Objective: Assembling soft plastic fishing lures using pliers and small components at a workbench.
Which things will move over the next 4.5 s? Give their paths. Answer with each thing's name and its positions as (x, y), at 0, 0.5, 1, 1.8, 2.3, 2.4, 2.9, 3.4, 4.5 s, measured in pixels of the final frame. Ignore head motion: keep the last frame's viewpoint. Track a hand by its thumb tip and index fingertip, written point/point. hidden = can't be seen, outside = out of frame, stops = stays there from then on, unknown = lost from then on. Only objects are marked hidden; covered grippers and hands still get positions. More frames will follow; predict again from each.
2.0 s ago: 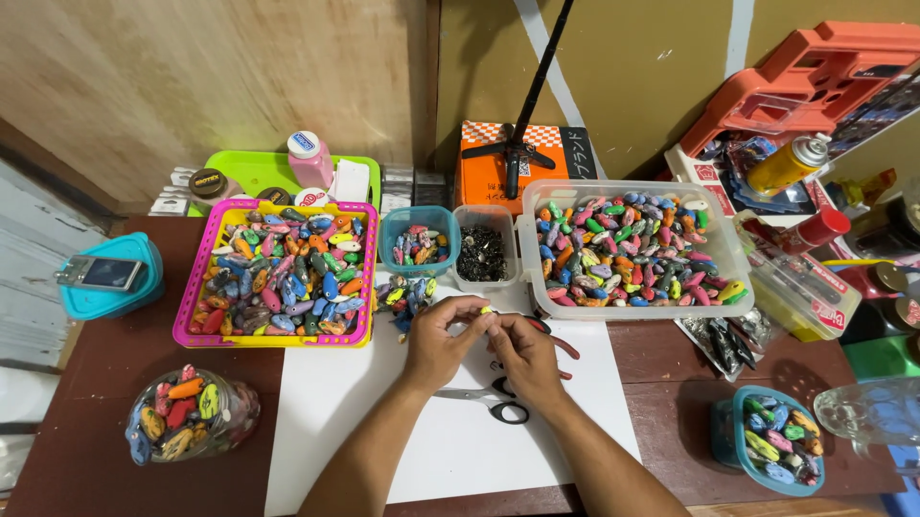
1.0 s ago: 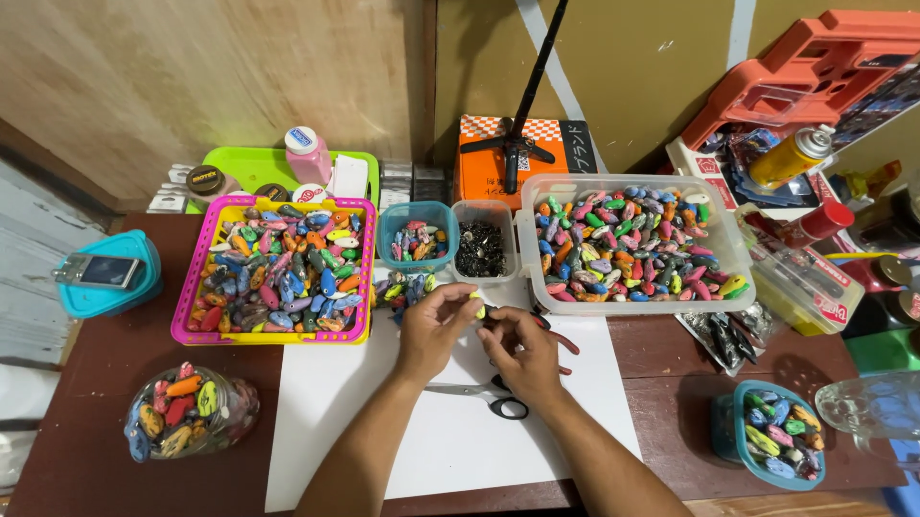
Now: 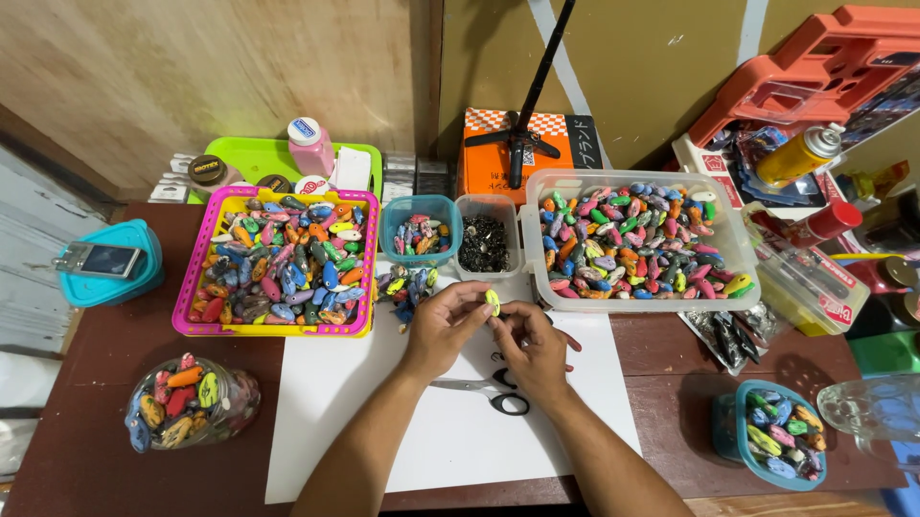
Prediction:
left hand: (491, 309)/(489, 288) (490, 309)/(490, 288) (496, 315)/(489, 290) (492, 309)/(489, 291) (497, 315)/(495, 294) (497, 320)/(500, 302) (501, 322)/(501, 304) (500, 323)/(500, 307) (504, 331)/(499, 312)
right hand: (492, 321)/(500, 308) (493, 321)/(500, 309) (492, 324)/(499, 311) (501, 320)/(502, 308) (504, 320)/(506, 301) (505, 317)/(504, 300) (512, 313)/(508, 301) stops

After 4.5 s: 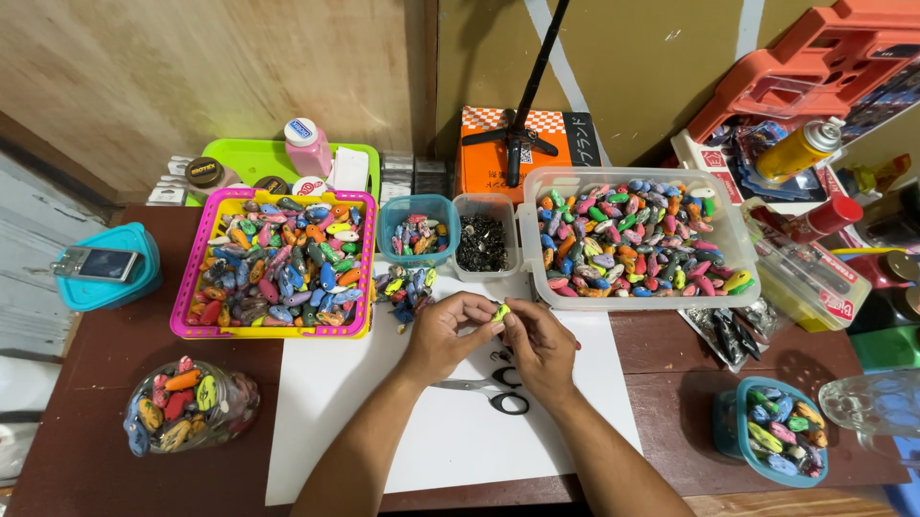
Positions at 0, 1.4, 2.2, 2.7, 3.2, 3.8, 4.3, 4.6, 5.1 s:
neon yellow soft plastic lure: (502, 310) (491, 307) (489, 306) (472, 289) (471, 286) (474, 293) (495, 310) (486, 303) (442, 284)
left hand: (501, 329)/(496, 310) (481, 304)/(489, 291) (477, 308)/(484, 289) (460, 297)/(467, 285) (462, 298)/(467, 287) (467, 304)/(474, 287) (488, 318)/(493, 298) (491, 315)/(488, 290) (437, 277)/(442, 265)
right hand: (511, 314)/(506, 299) (492, 324)/(500, 293) (490, 327)/(501, 295) (498, 321)/(505, 294) (498, 322)/(503, 296) (498, 322)/(503, 296) (497, 318)/(499, 297) (492, 316)/(492, 294) (465, 343)/(464, 318)

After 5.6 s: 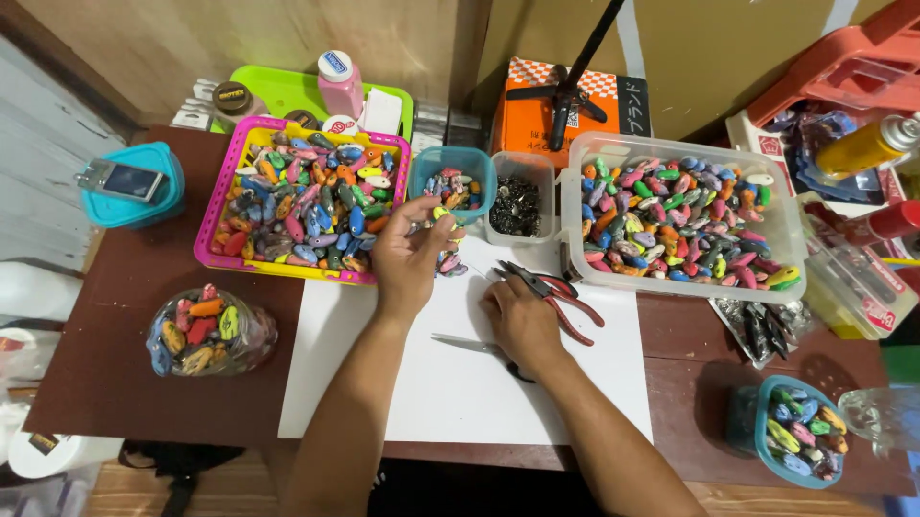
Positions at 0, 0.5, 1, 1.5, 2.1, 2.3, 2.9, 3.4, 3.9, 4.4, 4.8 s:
neon yellow soft plastic lure: (441, 215) (466, 224) (479, 236) (477, 234) (496, 253) (505, 263) (501, 265) (508, 269) (516, 274) (518, 274) (525, 277)
left hand: (447, 221)/(438, 203) (473, 246)/(462, 207) (466, 262)/(478, 217) (474, 250)/(477, 218) (485, 253)/(499, 230) (489, 257)/(510, 241) (484, 261)/(504, 242) (490, 262)/(514, 248) (498, 268)/(520, 258) (499, 268)/(519, 258) (508, 269)/(527, 261)
right hand: (485, 307)/(491, 300) (487, 306)/(492, 283) (495, 298)/(502, 295) (502, 298)/(510, 288) (542, 294)/(536, 287) (542, 297)/(540, 281) (536, 299)/(539, 288) (526, 306)/(532, 294) (529, 299)/(533, 287) (536, 297)/(540, 286) (539, 300)/(541, 289)

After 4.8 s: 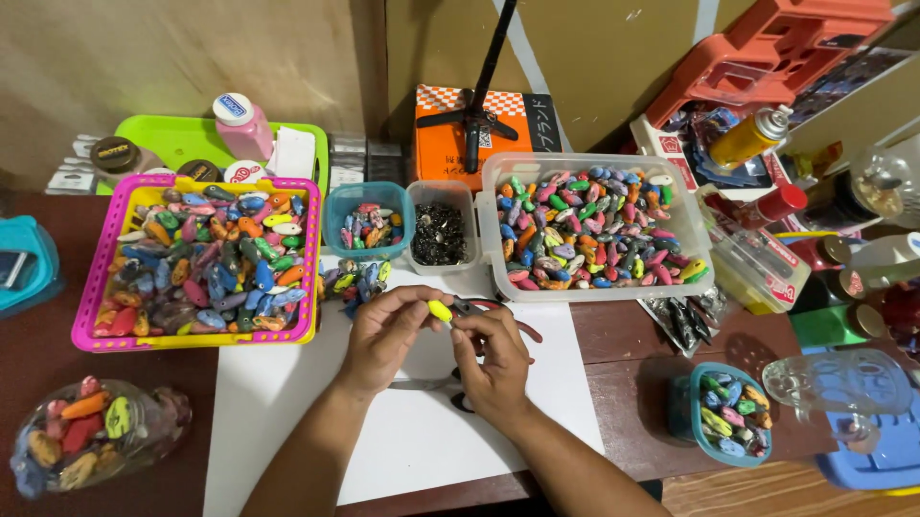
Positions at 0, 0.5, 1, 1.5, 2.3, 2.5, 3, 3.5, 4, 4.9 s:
neon yellow soft plastic lure: (440, 310) (442, 314) (439, 314) (442, 318) (446, 321) (445, 324) (445, 326) (443, 332) (443, 325) (441, 318)
left hand: (421, 306)/(441, 294) (424, 308)/(445, 294) (419, 310)/(442, 294) (424, 315)/(446, 301) (427, 316)/(448, 305) (430, 318)/(450, 304) (429, 321)/(449, 310) (431, 324)/(445, 317) (431, 320)/(448, 312) (453, 339)/(436, 304)
right hand: (458, 331)/(458, 320) (455, 332)/(457, 322) (453, 331)/(455, 321) (455, 334)/(456, 325) (460, 336)/(459, 331) (456, 338)/(455, 334) (457, 338)/(456, 337) (449, 344)/(452, 343) (442, 341)/(441, 337) (439, 342)/(440, 335)

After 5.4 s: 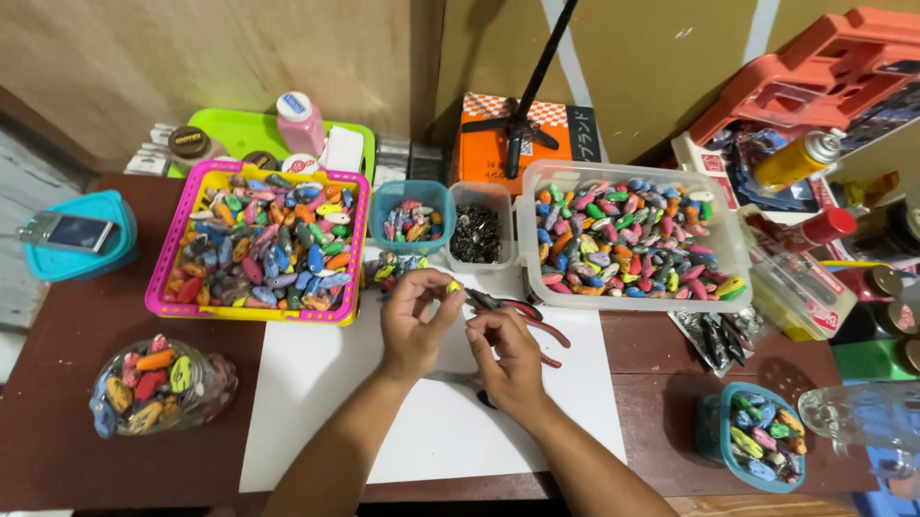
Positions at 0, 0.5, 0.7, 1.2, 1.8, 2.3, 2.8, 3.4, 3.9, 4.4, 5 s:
neon yellow soft plastic lure: (453, 287) (476, 303) (478, 305) (490, 322) (479, 311) (479, 316) (483, 322) (480, 324) (479, 330) (480, 339) (476, 341)
left hand: (463, 296)/(449, 282) (485, 310)/(476, 296) (488, 312)/(478, 299) (497, 321)/(497, 316) (481, 313)/(481, 304) (487, 322)/(491, 309) (491, 323)/(493, 319) (490, 328)/(488, 320) (489, 332)/(487, 328) (490, 345)/(490, 340) (482, 348)/(481, 340)
right hand: (470, 330)/(471, 323) (485, 321)/(485, 311) (491, 322)/(487, 308) (516, 317)/(515, 312) (519, 323)/(535, 309) (492, 320)/(491, 306) (500, 325)/(500, 321) (508, 323)/(504, 319) (504, 334)/(501, 333) (504, 344)/(502, 349) (511, 345)/(504, 347)

